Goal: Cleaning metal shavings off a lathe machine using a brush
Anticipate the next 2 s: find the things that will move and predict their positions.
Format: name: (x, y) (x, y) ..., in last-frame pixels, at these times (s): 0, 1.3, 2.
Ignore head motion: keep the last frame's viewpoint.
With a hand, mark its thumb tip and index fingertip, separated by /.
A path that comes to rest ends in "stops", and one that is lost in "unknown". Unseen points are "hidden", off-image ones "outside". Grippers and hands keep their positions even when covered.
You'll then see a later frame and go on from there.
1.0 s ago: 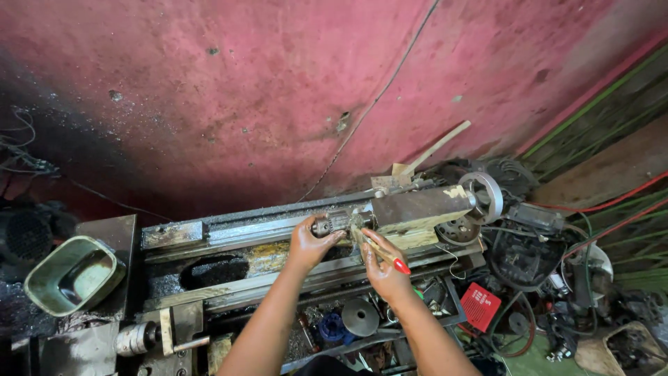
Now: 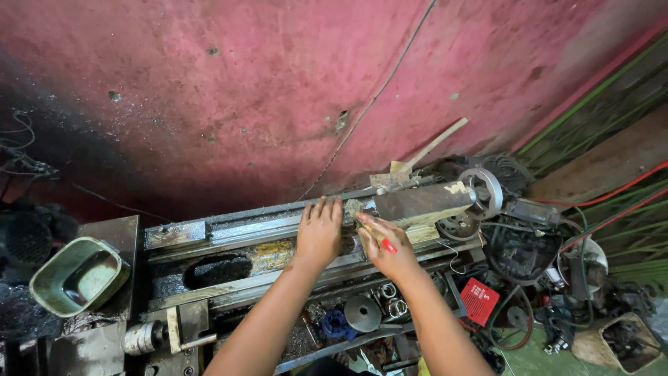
left hand: (344, 238)/(339, 204) (342, 217)/(341, 214) (351, 241)/(342, 229)
right hand: (364, 233)/(358, 221) (382, 246)/(364, 233) (384, 228)/(369, 219)

